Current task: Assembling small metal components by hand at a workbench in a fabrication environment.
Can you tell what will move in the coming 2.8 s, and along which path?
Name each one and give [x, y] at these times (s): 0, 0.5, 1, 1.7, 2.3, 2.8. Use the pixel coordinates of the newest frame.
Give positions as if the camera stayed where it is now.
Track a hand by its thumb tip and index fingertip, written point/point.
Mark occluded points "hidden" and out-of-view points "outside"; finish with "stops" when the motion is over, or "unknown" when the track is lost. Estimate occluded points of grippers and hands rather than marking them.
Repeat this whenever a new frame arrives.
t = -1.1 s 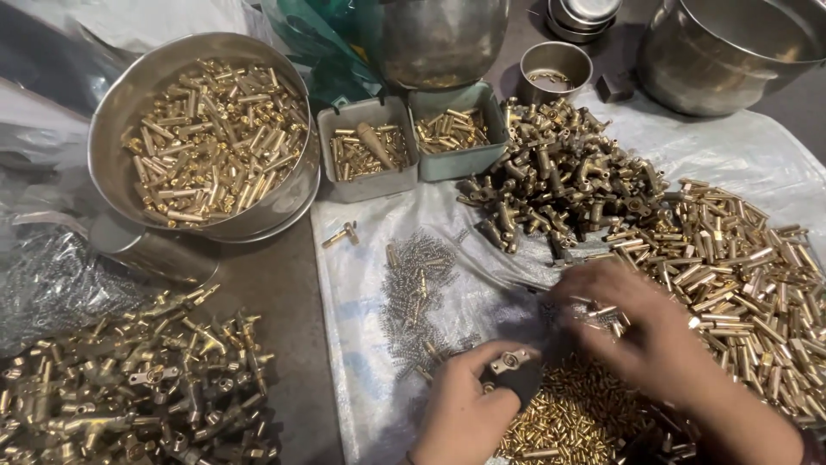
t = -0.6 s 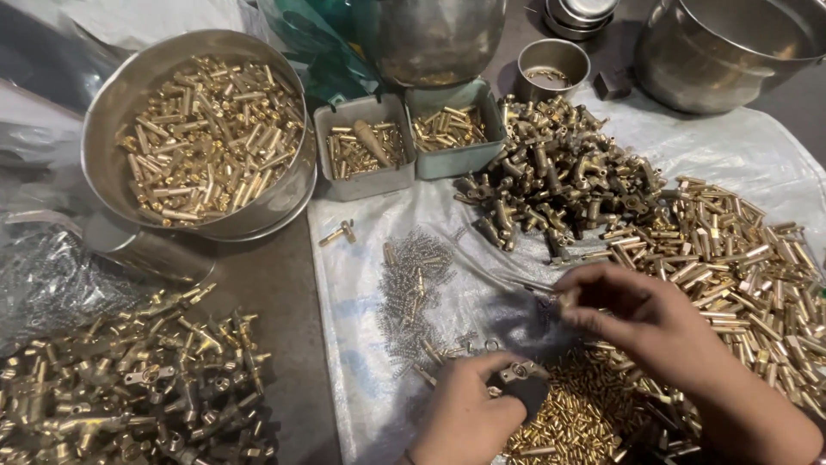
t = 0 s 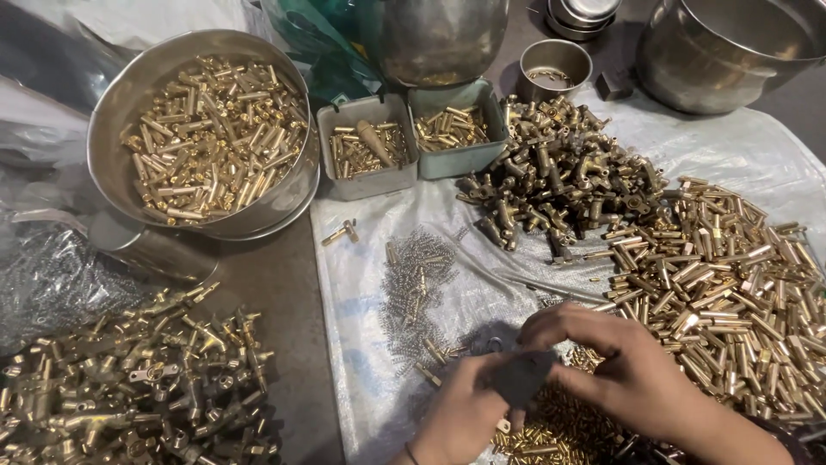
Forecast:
brass valve body with flat two-hole flange: hidden hidden [481, 415] [526, 367] [503, 340] [478, 330]
left hand: [530, 396]/[540, 383] [486, 346]/[510, 351] [479, 350]/[498, 353] [502, 352]/[525, 361] [509, 376]/[500, 320] [496, 357]/[492, 326]
right hand: [546, 378]/[533, 353] [548, 370]/[540, 343] [521, 384]/[517, 362] [540, 325]/[543, 310] [535, 318]/[522, 292] [516, 356]/[492, 318]

